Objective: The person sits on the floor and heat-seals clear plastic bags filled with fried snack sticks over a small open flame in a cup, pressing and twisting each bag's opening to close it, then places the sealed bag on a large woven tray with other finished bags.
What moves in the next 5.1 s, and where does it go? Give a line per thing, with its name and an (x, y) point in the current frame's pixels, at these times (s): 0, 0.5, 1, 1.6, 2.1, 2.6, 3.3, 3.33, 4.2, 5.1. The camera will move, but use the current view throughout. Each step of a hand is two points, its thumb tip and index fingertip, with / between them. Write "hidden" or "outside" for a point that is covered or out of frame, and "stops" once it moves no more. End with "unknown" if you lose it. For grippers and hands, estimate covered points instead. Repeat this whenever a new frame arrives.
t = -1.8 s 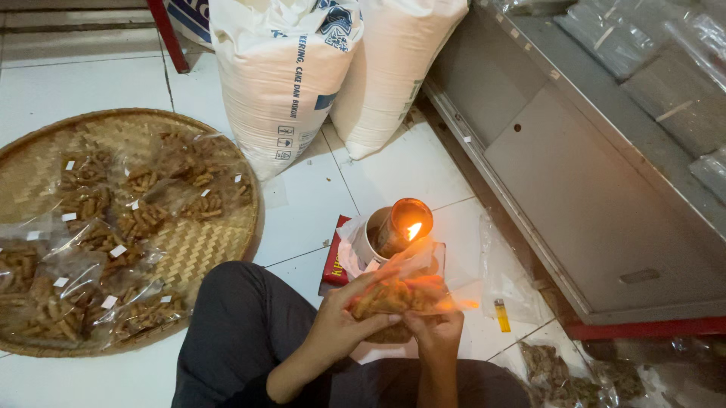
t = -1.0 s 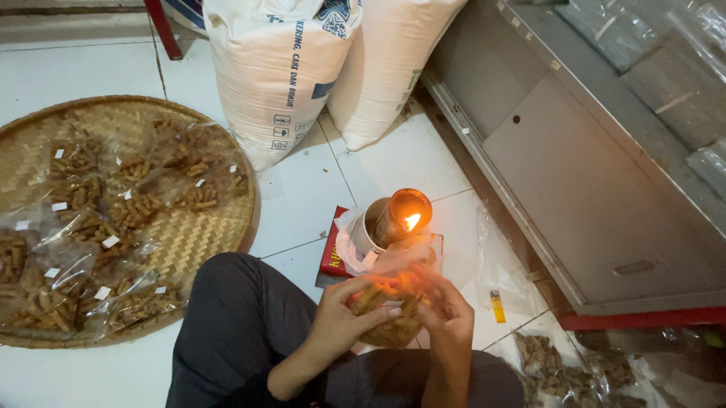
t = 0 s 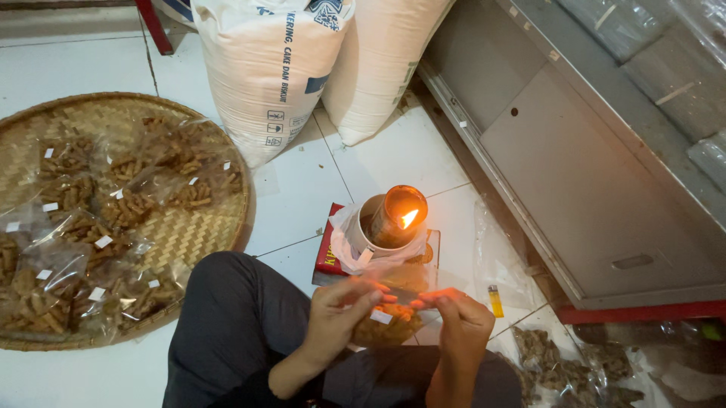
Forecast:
clear plastic bag of snack sticks: (383, 321) (392, 350) (389, 332) (388, 309) (391, 314) (388, 308) (387, 310) (387, 310) (387, 296) (385, 292)
left hand: (377, 293)/(384, 291) (413, 301)/(418, 319) (393, 288)/(420, 303) (381, 279)/(390, 269) (364, 256)/(383, 263) (389, 262)/(370, 244) (389, 261)/(390, 255) (389, 261)/(390, 256) (389, 254)/(388, 247) (390, 246)/(392, 241)
right hand: (439, 297)/(428, 300) (442, 298)/(402, 284) (453, 298)/(442, 295) (447, 284)/(433, 281) (451, 275)/(440, 272) (446, 280)/(432, 269) (436, 270)/(427, 266) (436, 269)/(426, 266) (410, 256)/(414, 252) (410, 248)/(415, 247)

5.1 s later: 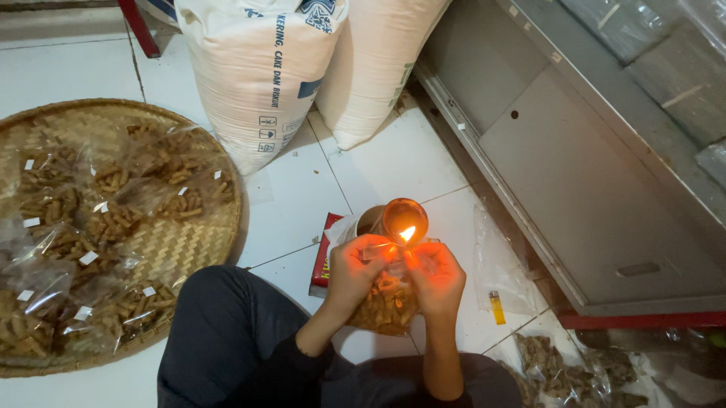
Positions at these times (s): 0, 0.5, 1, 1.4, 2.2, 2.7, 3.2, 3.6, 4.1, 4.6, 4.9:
left hand: (388, 253)/(391, 248) (385, 250)/(386, 249) (384, 252)/(383, 251) (377, 251)/(379, 247) (375, 254)/(379, 251) (373, 259)/(378, 255) (370, 263)/(376, 257) (365, 269)/(369, 263) (358, 272)/(362, 265) stops
right hand: (409, 255)/(414, 254) (410, 258)/(434, 242) (406, 256)/(436, 242) (408, 256)/(438, 238) (406, 258)/(442, 243) (406, 256)/(441, 242) (408, 253)/(440, 240) (407, 253)/(438, 242) (405, 255)/(436, 242) (404, 258)/(434, 244) (425, 265)/(463, 252)

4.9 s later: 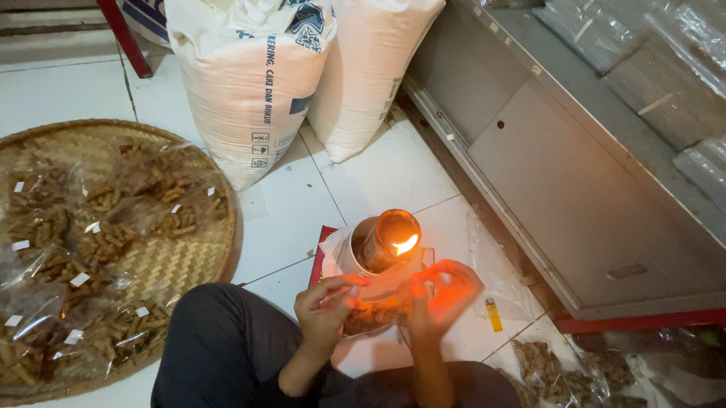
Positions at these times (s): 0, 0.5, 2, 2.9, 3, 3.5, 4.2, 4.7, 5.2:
clear plastic bag of snack sticks: (374, 308) (385, 307) (406, 295) (413, 294) (414, 294) (417, 293) (421, 294) (418, 297) (421, 303)
left hand: (354, 288)/(356, 281) (362, 287)/(366, 283) (388, 267)/(389, 266) (392, 267)/(389, 264) (390, 267)/(389, 265) (388, 268)/(389, 263) stops
right hand: (420, 274)/(457, 260) (441, 278)/(442, 273) (437, 266)/(458, 257) (446, 267)/(469, 257) (446, 267)/(469, 258) (449, 266)/(472, 257) (455, 266)/(478, 258) (458, 276)/(477, 263) (461, 291)/(476, 274)

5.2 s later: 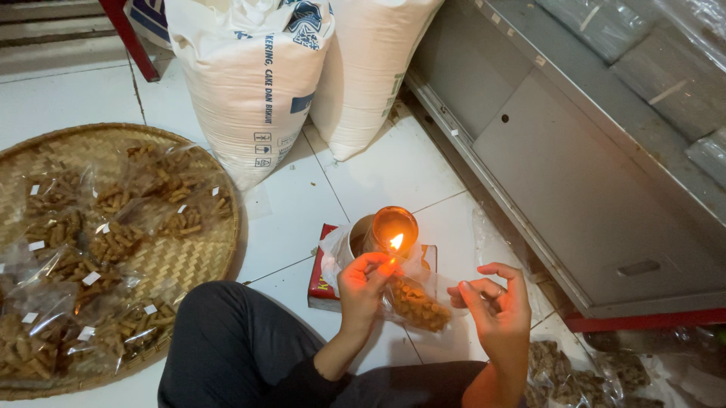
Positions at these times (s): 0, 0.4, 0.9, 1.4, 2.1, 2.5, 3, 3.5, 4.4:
clear plastic bag of snack sticks: (420, 301) (413, 312) (360, 316) (100, 333) stops
clear plastic bag of snack sticks: (179, 221) (179, 221) (179, 221) (179, 221) (181, 221) (264, 279) (371, 344) (376, 334) (365, 319)
left hand: (389, 264)/(392, 261) (411, 304)/(409, 298) (349, 298)/(348, 294) (186, 310)/(184, 306) (220, 208)/(218, 212) (249, 265)/(262, 267) (386, 380)/(374, 277) (384, 357)/(375, 295) (379, 320)/(372, 286)
right hand: (467, 288)/(482, 271) (448, 307)/(456, 287) (436, 305)/(440, 302) (400, 314)/(397, 300) (387, 324)/(382, 304) (338, 338)/(358, 268) (407, 298)/(412, 280) (446, 289)/(412, 272) (390, 309)/(389, 287)

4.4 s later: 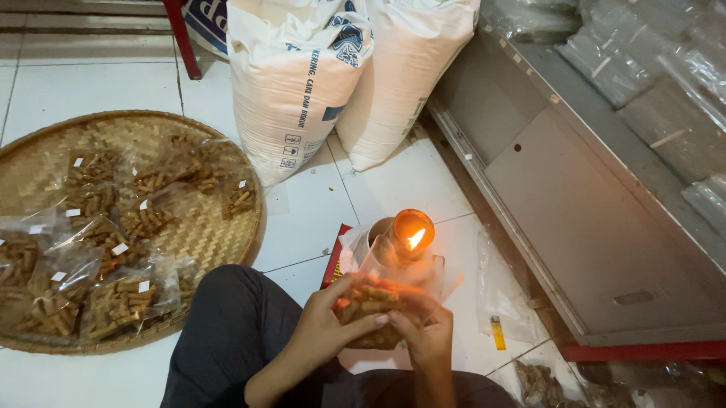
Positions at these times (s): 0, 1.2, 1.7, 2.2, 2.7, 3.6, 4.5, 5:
clear plastic bag of snack sticks: (377, 308) (387, 333) (390, 329) (390, 329) (389, 323) (395, 310) (391, 302) (390, 298)
left hand: (382, 322)/(378, 290) (367, 285)/(391, 281) (368, 281)/(382, 293) (398, 279)/(384, 250) (395, 272)/(396, 268) (399, 285)/(396, 276) (397, 266)/(390, 262) (387, 263)/(386, 262)
right hand: (392, 316)/(393, 295) (437, 297)/(421, 300) (445, 295)/(435, 299) (446, 291)/(435, 290) (442, 289)/(430, 289) (428, 293)/(430, 275) (410, 272)/(415, 270) (407, 265)/(413, 271)

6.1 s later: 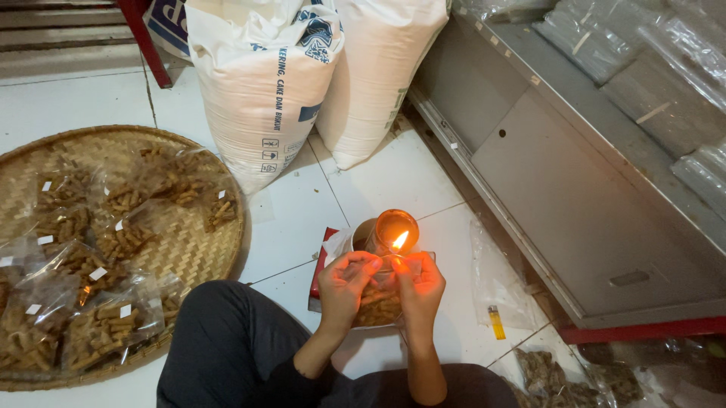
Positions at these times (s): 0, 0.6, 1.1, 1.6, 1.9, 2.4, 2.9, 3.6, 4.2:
left hand: (374, 264)/(374, 260) (369, 265)/(369, 263) (366, 268)/(365, 265) (361, 270)/(360, 268) (358, 271)/(358, 270) (356, 274)/(355, 271) (355, 274)/(354, 273) (379, 303)/(375, 296) (377, 271)/(377, 269)
right hand: (398, 260)/(400, 265) (397, 261)/(396, 262) (399, 260)/(397, 262) (398, 260)/(396, 264) (398, 262)/(398, 264) (396, 264)/(396, 264) (395, 264)/(394, 264) (396, 302)/(396, 296) (418, 276)/(412, 274)

